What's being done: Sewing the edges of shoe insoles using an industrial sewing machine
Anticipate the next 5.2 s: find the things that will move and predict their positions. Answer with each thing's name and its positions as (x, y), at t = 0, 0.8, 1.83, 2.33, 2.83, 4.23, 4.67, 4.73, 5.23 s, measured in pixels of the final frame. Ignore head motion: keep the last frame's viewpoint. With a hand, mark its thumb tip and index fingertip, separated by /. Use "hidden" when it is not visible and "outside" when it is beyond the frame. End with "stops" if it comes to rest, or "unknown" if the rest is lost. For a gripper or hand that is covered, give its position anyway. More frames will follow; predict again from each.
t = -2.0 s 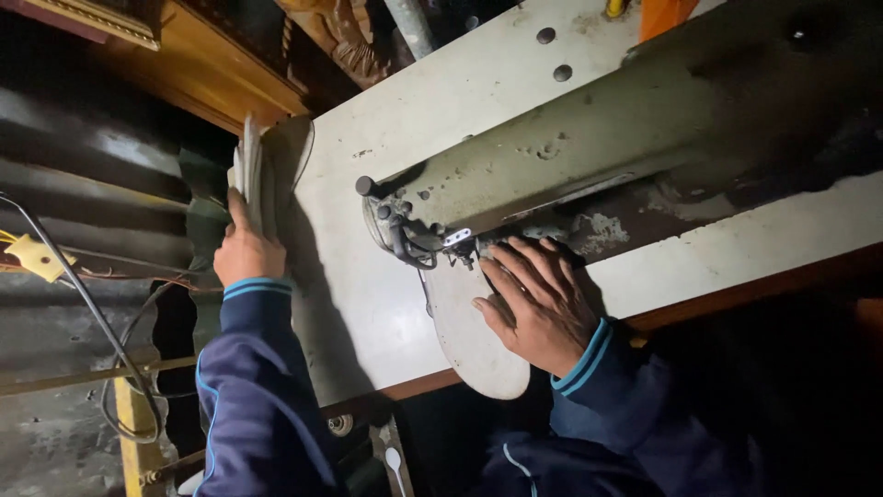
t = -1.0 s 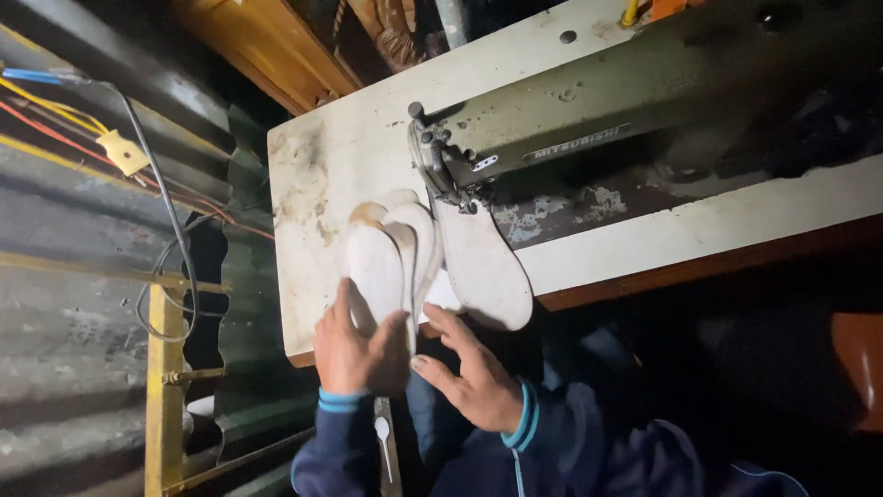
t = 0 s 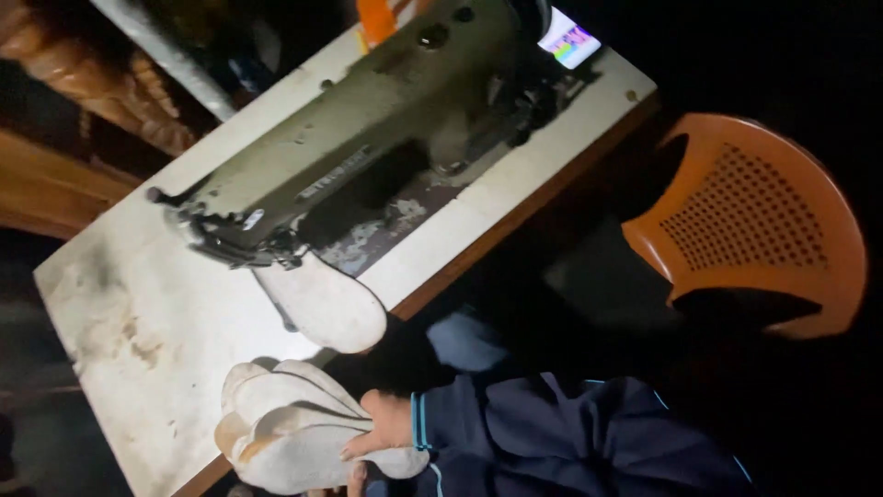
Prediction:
stack of white insoles: (304, 428) (624, 277) (601, 280) stops
single white insole: (312, 290) (309, 288) (297, 285) (289, 291) (289, 288) (289, 267) (287, 258) (287, 259) (272, 239)
sewing machine handwheel: (533, 19) hidden outside outside outside outside hidden hidden hidden
right hand: (344, 455)/(376, 426) (636, 300)/(653, 300) outside outside (528, 44)/outside (327, 305)/(318, 280) (320, 301)/(314, 272) (321, 301)/(314, 271) (317, 293)/(309, 261)

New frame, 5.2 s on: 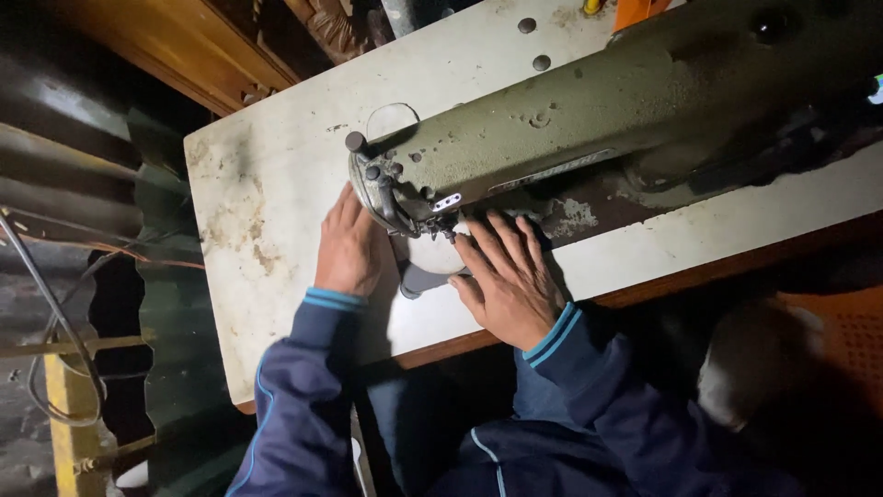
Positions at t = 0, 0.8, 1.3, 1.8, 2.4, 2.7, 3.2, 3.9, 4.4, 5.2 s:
single white insole: (417, 193) (374, 214) (423, 293) (438, 288) (439, 274) (438, 267) (438, 258) (440, 242) (434, 230) (415, 203)
left hand: (376, 227)/(385, 195) (371, 253)/(353, 227) (450, 367)/(422, 333) (488, 377)/(462, 338) (483, 359)/(456, 314) (481, 351)/(452, 304) (437, 308)/(421, 269) (430, 280)/(408, 234) (417, 267)/(400, 225) (405, 248)/(393, 213)
right hand: (454, 278)/(456, 240) (462, 270)/(462, 234) (466, 266)/(467, 233) (472, 264)/(466, 242) (471, 263)/(465, 246) (472, 263)/(466, 245) (466, 265)/(463, 244) (468, 260)/(465, 241) (467, 263)/(464, 240) (463, 273)/(464, 246)

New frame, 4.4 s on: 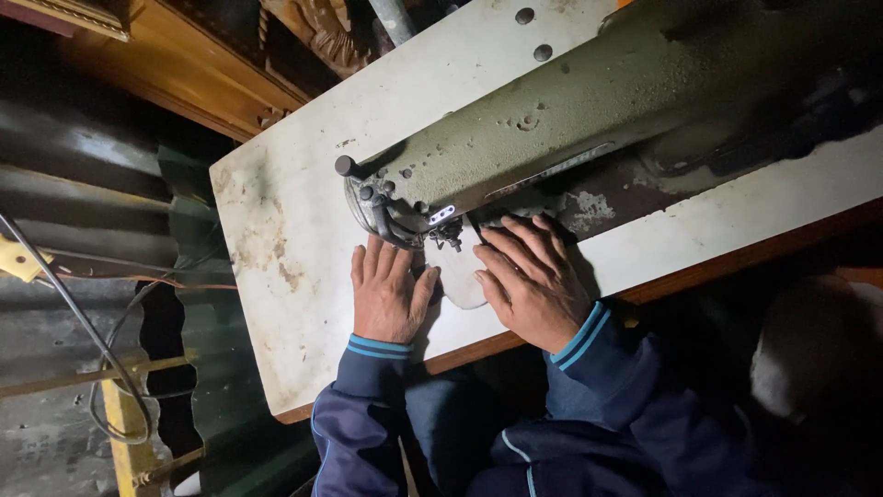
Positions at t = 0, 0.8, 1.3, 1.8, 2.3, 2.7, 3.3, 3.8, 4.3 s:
single white insole: (444, 237) (425, 212) (425, 195) (425, 183) (421, 173) (420, 171) (416, 169) (411, 167) (374, 170)
left hand: (433, 275)/(413, 234) (421, 256)/(407, 222) (423, 235)/(410, 201) (420, 218)/(405, 182) (410, 199)/(396, 159) (402, 190)/(390, 149) (406, 204)/(388, 152) (404, 199)/(381, 146) (347, 192)/(333, 155)
right hand: (478, 270)/(473, 248) (475, 281)/(473, 253) (473, 286)/(470, 254) (473, 282)/(469, 249) (480, 272)/(465, 234) stops

